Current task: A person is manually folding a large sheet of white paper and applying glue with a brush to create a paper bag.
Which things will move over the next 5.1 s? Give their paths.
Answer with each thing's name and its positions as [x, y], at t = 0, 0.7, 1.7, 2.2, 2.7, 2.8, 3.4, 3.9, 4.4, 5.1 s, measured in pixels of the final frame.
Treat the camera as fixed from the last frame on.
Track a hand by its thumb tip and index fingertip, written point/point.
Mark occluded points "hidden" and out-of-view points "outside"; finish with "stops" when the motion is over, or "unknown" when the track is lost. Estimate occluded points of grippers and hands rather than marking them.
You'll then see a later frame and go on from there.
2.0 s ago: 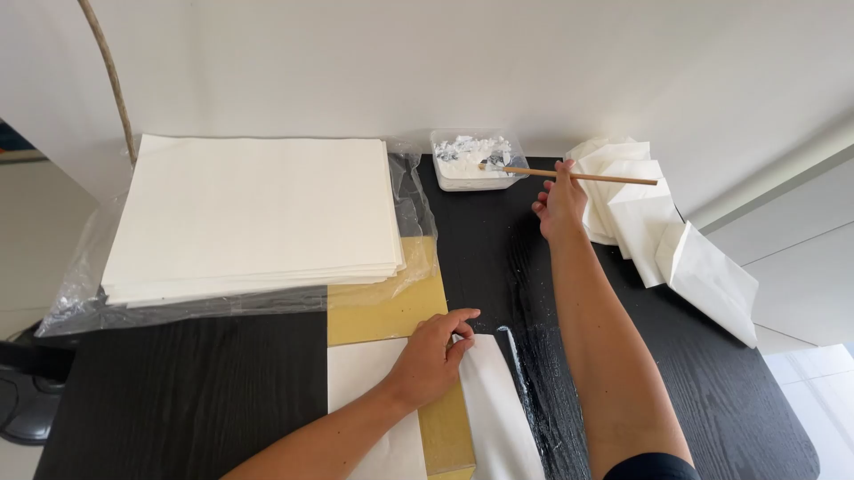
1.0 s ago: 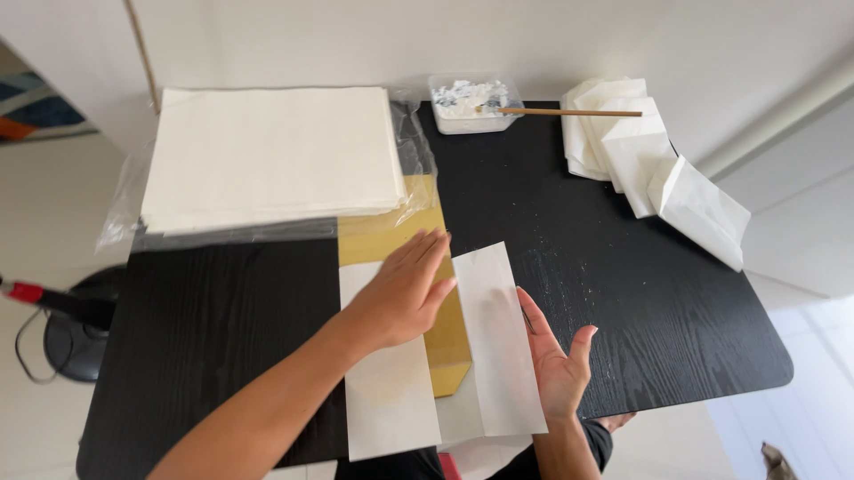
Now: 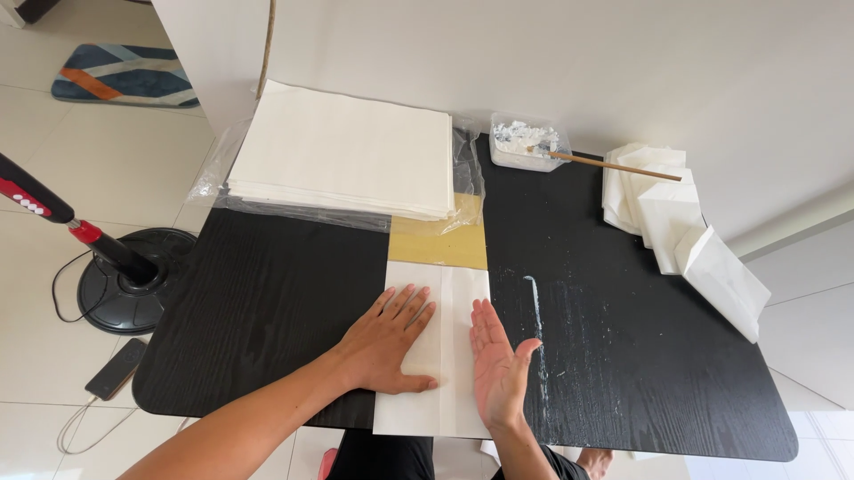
white paper sheet folded into a bag: [435, 349] [439, 350] [460, 353] [437, 350] [442, 350] [442, 348] [438, 351] [436, 353] [439, 354] [442, 347]
left hand: [438, 382]/[436, 303] [442, 370]/[435, 286] [439, 376]/[439, 292] [442, 385]/[426, 300] [440, 399]/[445, 346] [440, 415]/[460, 379] [426, 452]/[441, 405] [430, 458]/[431, 384] [435, 437]/[421, 365] [442, 437]/[422, 367]
right hand: [538, 343]/[485, 300] [465, 282]/[464, 262] [590, 326]/[533, 300] [554, 320]/[500, 291] [484, 278]/[458, 285] [480, 265]/[455, 276] [449, 350]/[458, 306] [443, 453]/[476, 374] [454, 446]/[466, 404] [451, 431]/[467, 392]

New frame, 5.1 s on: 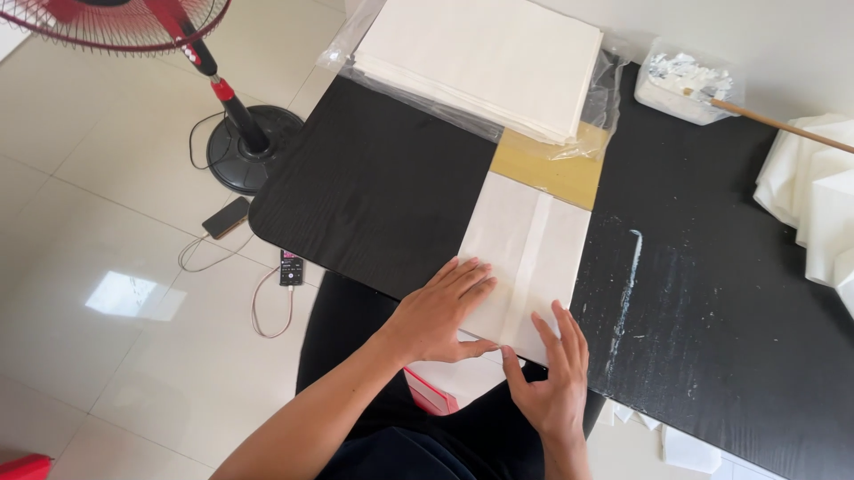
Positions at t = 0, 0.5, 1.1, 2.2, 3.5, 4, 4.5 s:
white paper sheet folded into a bag: [522, 267] [521, 266] [518, 271] [511, 280] [508, 286] stops
yellow template board: [547, 164] [547, 164] [547, 164] [539, 183] stops
left hand: [497, 347]/[495, 280] [496, 345]/[491, 277] [463, 307]/[489, 278] [486, 291]/[486, 268] [496, 309]/[522, 305] [494, 310]/[520, 305] [491, 298]/[513, 284]
right hand: [506, 347]/[534, 316] [504, 353]/[533, 310] [542, 368]/[549, 307] [522, 333]/[541, 291] [530, 332]/[544, 297] [527, 330]/[542, 291] [525, 331]/[537, 291]

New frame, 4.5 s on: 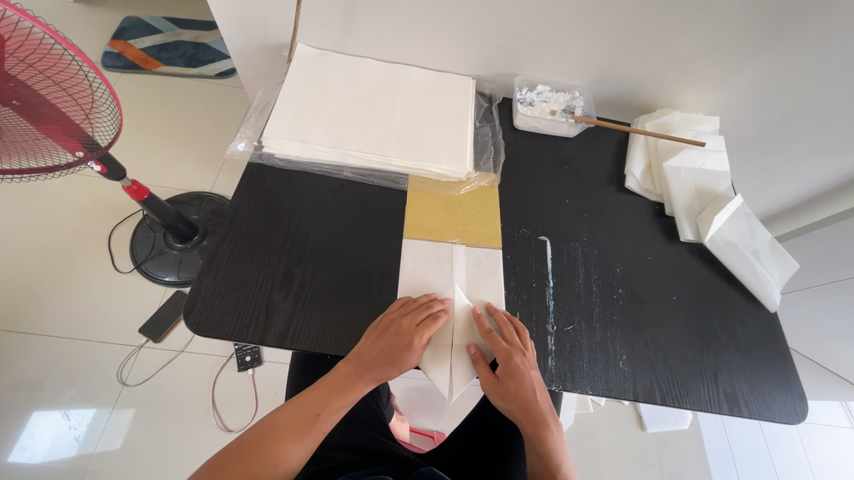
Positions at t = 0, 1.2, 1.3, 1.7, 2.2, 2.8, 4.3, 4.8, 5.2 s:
white paper sheet folded into a bag: [451, 312] [453, 293] [453, 292] [453, 292] [453, 293] [453, 298] [450, 304] [452, 294] [449, 295]
left hand: [436, 328]/[451, 310] [459, 374]/[453, 283] [459, 371]/[449, 277] [459, 358]/[447, 286] [442, 349]/[444, 301] [451, 368]/[442, 297] [442, 342]/[434, 302] [449, 330]/[437, 293] [451, 326]/[440, 300]
right hand: [472, 349]/[474, 310] [468, 314]/[458, 281] [463, 309]/[458, 276] [459, 305]/[453, 271] [474, 337]/[472, 305] [449, 388]/[474, 302] [455, 343]/[480, 320] [455, 336]/[469, 300] [468, 313]/[468, 307]

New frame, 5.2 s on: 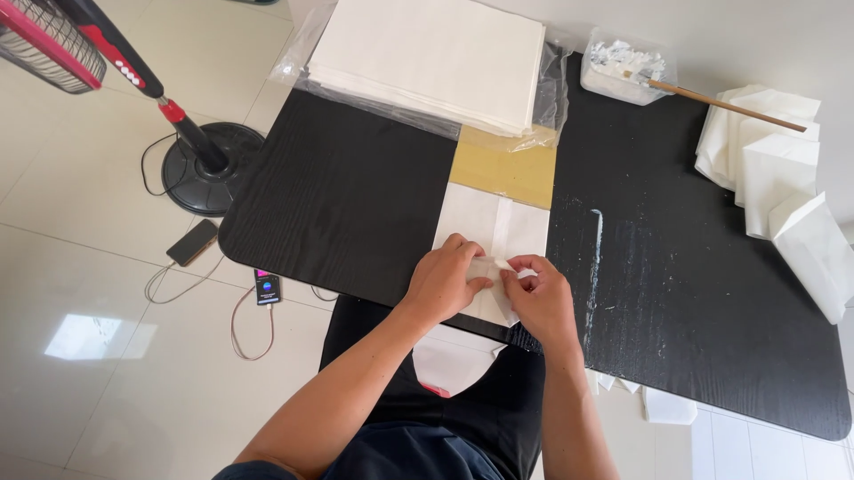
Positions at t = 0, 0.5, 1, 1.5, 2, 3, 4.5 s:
left hand: [487, 286]/[478, 259] [493, 279]/[479, 252] [477, 279]/[481, 280] [474, 288]/[480, 291] [446, 332]/[480, 298] [488, 285]/[490, 276] [489, 281]/[489, 279]
right hand: [506, 276]/[506, 270] [504, 277]/[512, 270] [504, 290]/[507, 286] [500, 299]/[495, 292] [513, 320]/[484, 303] [491, 298]/[499, 291] [496, 296]/[503, 293]

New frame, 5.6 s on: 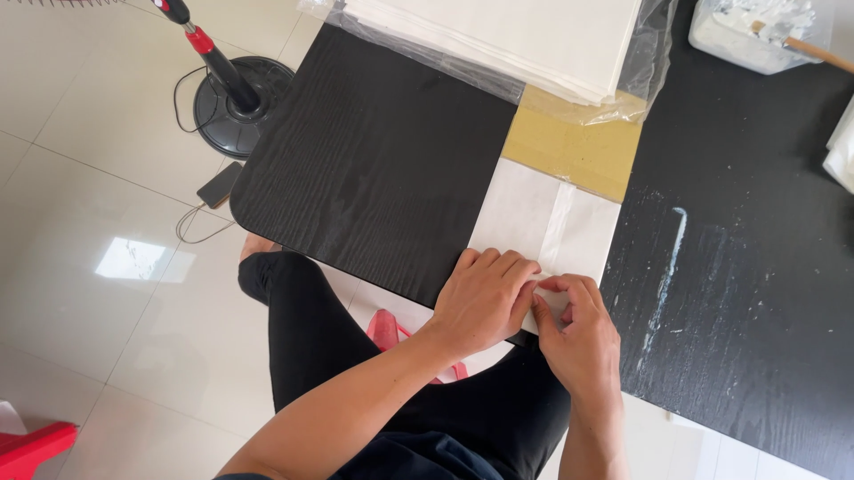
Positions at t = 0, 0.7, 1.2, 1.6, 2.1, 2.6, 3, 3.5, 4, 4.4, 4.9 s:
white paper sheet folded into a bag: [544, 244] [541, 245] [541, 245] [538, 247] [537, 248] [537, 247] [538, 251] stops
left hand: [535, 281]/[534, 274] [533, 281]/[535, 271] [535, 284]/[536, 273] [512, 293]/[528, 275] [512, 307]/[524, 287] [502, 300]/[499, 300] [502, 295]/[533, 260] [505, 292]/[522, 271] [509, 295]/[521, 271] [515, 370]/[516, 288] [515, 330]/[521, 287]
right hand: [536, 298]/[541, 292] [535, 298]/[541, 291] [535, 301]/[541, 290] [528, 299]/[541, 290] [531, 301]/[541, 289] [547, 317]/[542, 311] [546, 315]/[557, 270] [556, 311]/[557, 271] [542, 309]/[556, 264] [543, 356]/[554, 312] [757, 303]/[748, 288]

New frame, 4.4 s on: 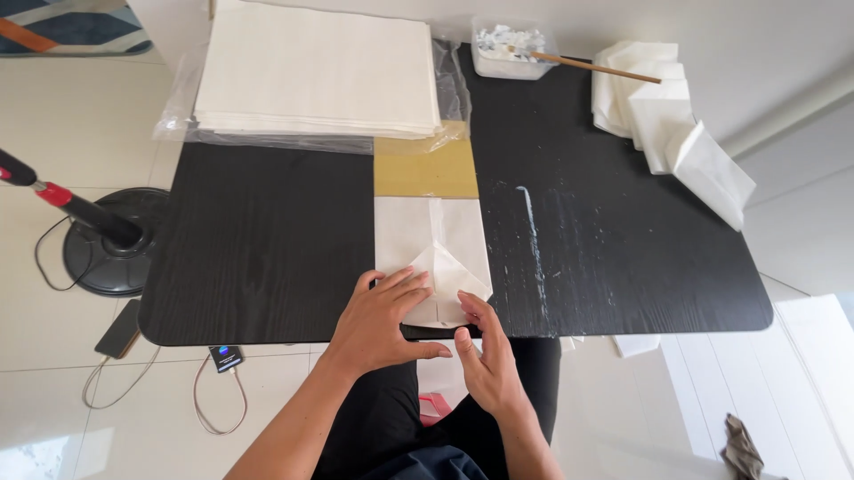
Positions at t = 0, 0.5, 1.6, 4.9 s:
white paper sheet folded into a bag: [432, 263] [434, 261] [436, 243] [436, 243]
wooden-handled glue brush: [590, 65] [590, 65] [612, 10] [639, 39]
left hand: [450, 353]/[429, 292] [441, 324]/[432, 290] [418, 303]/[423, 300] [407, 310]/[414, 287]
right hand: [461, 330]/[461, 296] [584, 229]/[579, 222] [623, 11]/[609, 17] [672, 49]/[648, 51]

